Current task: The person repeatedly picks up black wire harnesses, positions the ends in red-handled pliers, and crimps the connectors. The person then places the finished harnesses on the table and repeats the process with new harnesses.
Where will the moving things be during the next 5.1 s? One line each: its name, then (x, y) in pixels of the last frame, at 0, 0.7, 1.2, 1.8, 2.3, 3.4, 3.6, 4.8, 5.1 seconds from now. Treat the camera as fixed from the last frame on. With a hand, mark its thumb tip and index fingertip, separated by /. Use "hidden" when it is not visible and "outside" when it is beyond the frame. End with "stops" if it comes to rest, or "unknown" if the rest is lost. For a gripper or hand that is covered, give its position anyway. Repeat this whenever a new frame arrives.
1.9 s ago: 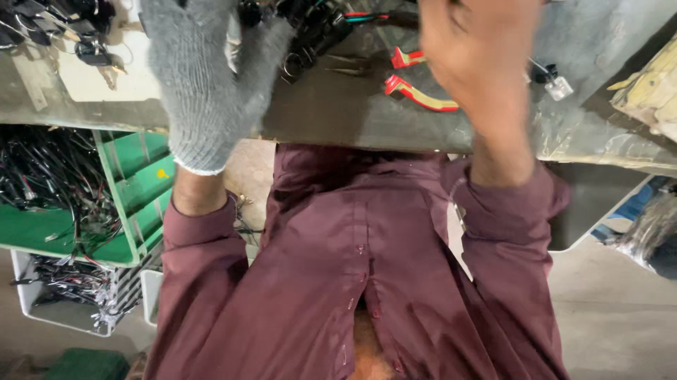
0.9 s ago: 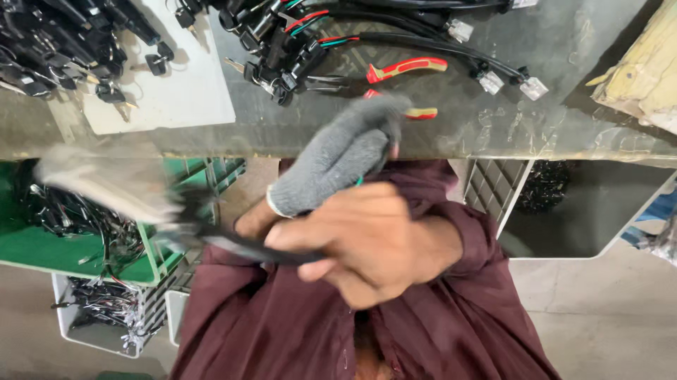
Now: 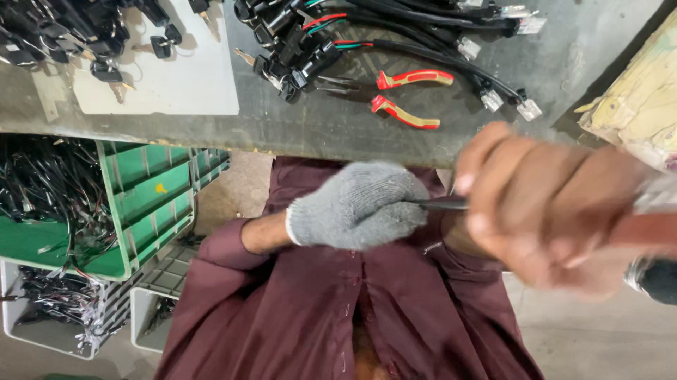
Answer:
red-handled pliers: (385, 93) (385, 93) (385, 93) (385, 93) (385, 93) (391, 134) (393, 133) (384, 137) (387, 124)
black wire harness with key switch: (450, 203) (295, 129) (275, 96) (309, 83) (306, 81) (427, 85) (423, 90) (416, 84) (452, 106)
left hand: (405, 221)/(410, 211) (348, 134)/(343, 94) (358, 146)/(348, 97) (371, 167)/(383, 133) (361, 162)/(368, 143) (351, 154)/(359, 104) (362, 170)/(367, 99) (364, 164)/(363, 101) (362, 197)/(378, 121)
right hand: (631, 246)/(566, 248) (375, 144)/(371, 104) (373, 147)/(371, 112) (368, 157)/(360, 146) (371, 161)/(377, 130) (364, 126)/(388, 109) (359, 119)/(395, 108) (359, 126)/(379, 117) (336, 136)/(378, 126)

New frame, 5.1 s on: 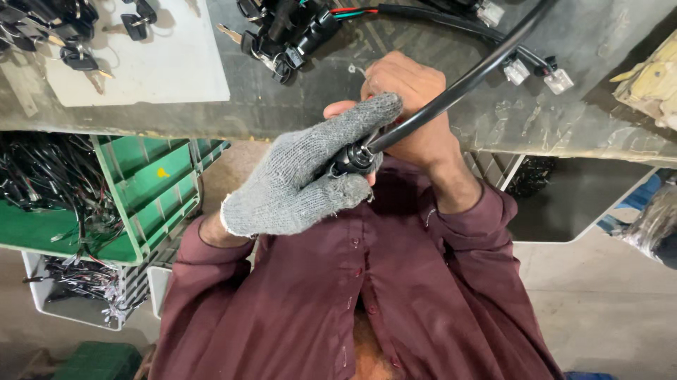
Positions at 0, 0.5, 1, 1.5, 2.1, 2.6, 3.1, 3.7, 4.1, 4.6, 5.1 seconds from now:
red-handled pliers: (390, 103) (397, 71) (409, 62) stops
black wire harness with key switch: (465, 82) (162, 53) hidden hidden hidden hidden hidden hidden hidden hidden hidden
black wire harness with key switch: hidden hidden hidden (421, 56) (350, 164) (248, 85) (460, 186) (250, 76) (216, 119) (263, 71) (355, 49)
left hand: (364, 188)/(380, 103) (221, 80)/(173, 37) (277, 52)/outside (341, 146)/(351, 108) (339, 109)/(384, 79) (325, 119)/(326, 102) (422, 203)/(428, 184) (360, 103)/(363, 79) (361, 134)/(354, 110) (381, 126)/(360, 61) (379, 129)/(384, 73)
right hand: (335, 116)/(380, 103) (361, 94)/(403, 44) unknown

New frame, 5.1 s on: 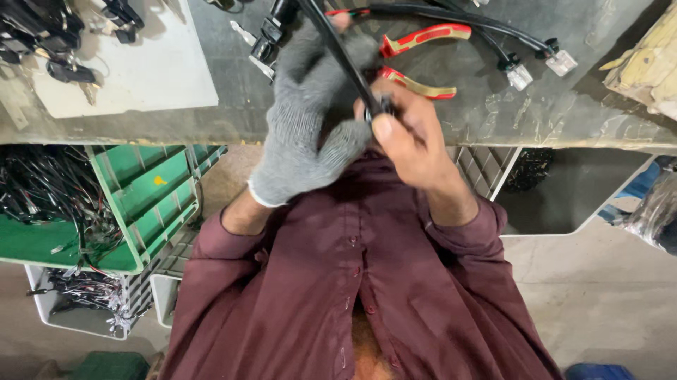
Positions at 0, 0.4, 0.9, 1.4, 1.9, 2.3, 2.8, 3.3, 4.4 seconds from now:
red-handled pliers: (391, 61) (391, 61) (391, 61) (410, 64) (386, 116) (381, 111) (384, 124) (372, 138) (375, 60)
black wire harness with key switch: (336, 47) (293, 137) (328, 47) (370, 47) (444, 69) (428, 59) (416, 57) (419, 59) hidden
left hand: (364, 127)/(365, 70) (356, 180)/(370, 137) (347, 129)/(355, 87) (326, 126)/(337, 98) (339, 145)/(350, 110) (352, 162)/(337, 83) (342, 142)/(344, 95) (337, 143)/(334, 96) (73, 51)/outside
right hand: (376, 124)/(362, 116) (368, 162)/(356, 132) (356, 132)/(387, 82) (377, 95)/(416, 51) (349, 101)/(386, 93) (362, 113)/(375, 92) (365, 110)/(387, 101) (355, 132)/(374, 106) (376, 44)/(380, 8)

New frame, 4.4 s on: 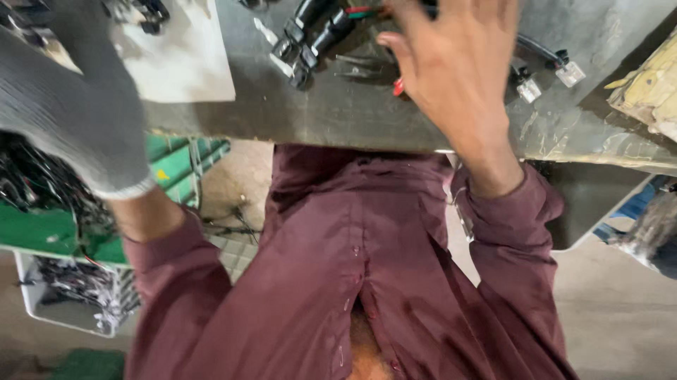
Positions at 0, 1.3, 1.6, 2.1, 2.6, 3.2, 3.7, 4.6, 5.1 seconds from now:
black wire harness with key switch: (386, 11) (298, 102) (424, 160) (483, 114) (261, 106) (219, 142) (252, 82) (346, 54) (352, 32)
left hand: (101, 39)/outside (289, 111)/(302, 95) (378, 187)/(387, 168) (394, 139)/(405, 120) (356, 115)/(352, 87) (373, 128)/(355, 107) (371, 125)/(364, 91) (363, 136)/(372, 118) (314, 102)/(326, 78)
right hand: (395, 52)/(402, 16) (333, 133)/(345, 109) (405, 168)/(411, 143) (665, 78)/(637, 35) (356, 135)/(386, 64) (395, 125)/(386, 88) (374, 127)/(380, 97) (370, 142)/(372, 101) (377, 105)/(421, 58)

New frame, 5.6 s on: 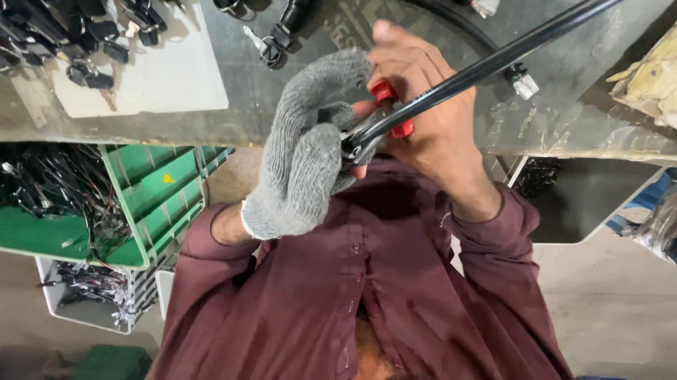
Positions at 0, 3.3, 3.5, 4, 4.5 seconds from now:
red-handled pliers: (392, 110) (377, 67) stops
black wire harness with key switch: hidden outside outside (175, 53) (316, 136)
left hand: (335, 139)/(347, 97) (259, 37)/outside (319, 28)/outside (180, 15)/(172, 10) (333, 82)/(362, 66)
right hand: (361, 114)/(389, 95) outside outside outside (343, 113)/(301, 131)

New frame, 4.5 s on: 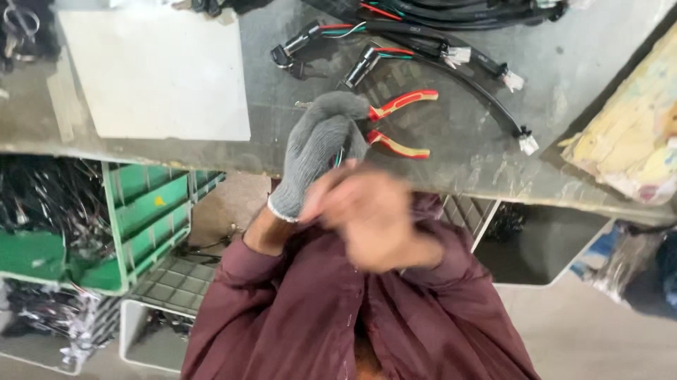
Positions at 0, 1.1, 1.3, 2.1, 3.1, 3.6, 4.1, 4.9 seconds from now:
red-handled pliers: (380, 125) (380, 125) (380, 125) (380, 125) (380, 125) (380, 125) (380, 125) (404, 150)
black wire harness with key switch: (341, 174) (439, 221) (439, 153) (231, 156) (317, 103) (310, 163) (385, 95) (453, 126)
left hand: (354, 133)/(376, 122) (399, 236)/(405, 214) (375, 169)/(388, 154) (359, 172)/(347, 157) (384, 168)/(379, 131) (373, 210)/(389, 182) (370, 157)/(378, 124) (362, 179)/(378, 137)
right hand: (374, 159)/(336, 170) (611, 233)/(566, 230) (608, 140)/(602, 105) (382, 160)/(390, 127) (393, 158)/(388, 144) (383, 207)/(358, 180) (384, 164)/(396, 121) (377, 148)/(404, 139)

